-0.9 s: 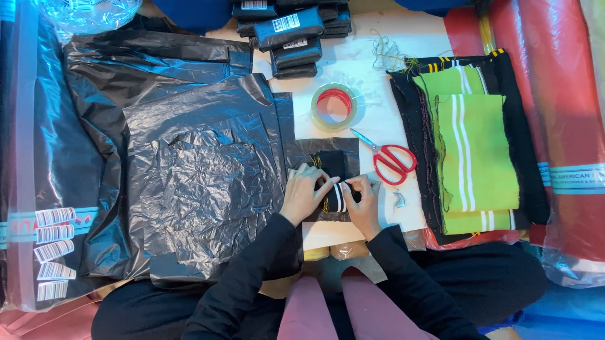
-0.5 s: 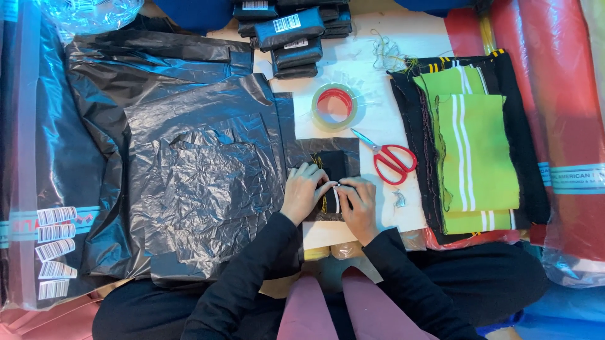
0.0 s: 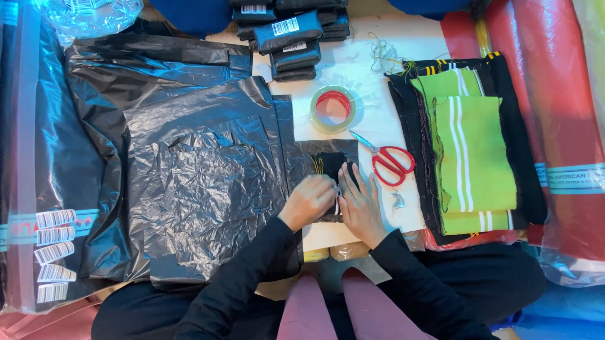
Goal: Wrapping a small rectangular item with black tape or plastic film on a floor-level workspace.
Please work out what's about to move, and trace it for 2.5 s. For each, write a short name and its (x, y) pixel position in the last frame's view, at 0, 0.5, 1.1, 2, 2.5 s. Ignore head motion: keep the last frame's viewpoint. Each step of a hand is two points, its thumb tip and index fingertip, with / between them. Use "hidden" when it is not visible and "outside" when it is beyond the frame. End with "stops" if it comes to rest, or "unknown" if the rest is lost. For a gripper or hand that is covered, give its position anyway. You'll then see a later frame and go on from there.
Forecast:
folded black fabric with white and yellow stripes: (330, 183) (332, 182) (328, 180) (320, 199) (326, 201)
left hand: (341, 195)/(334, 191) (339, 207)/(335, 191) (315, 174)/(314, 163) (318, 191)/(318, 189) (324, 195)/(315, 169)
right hand: (338, 196)/(337, 174) (340, 203)/(337, 186) (334, 184)/(336, 163) (326, 209)/(323, 188) (342, 207)/(337, 180)

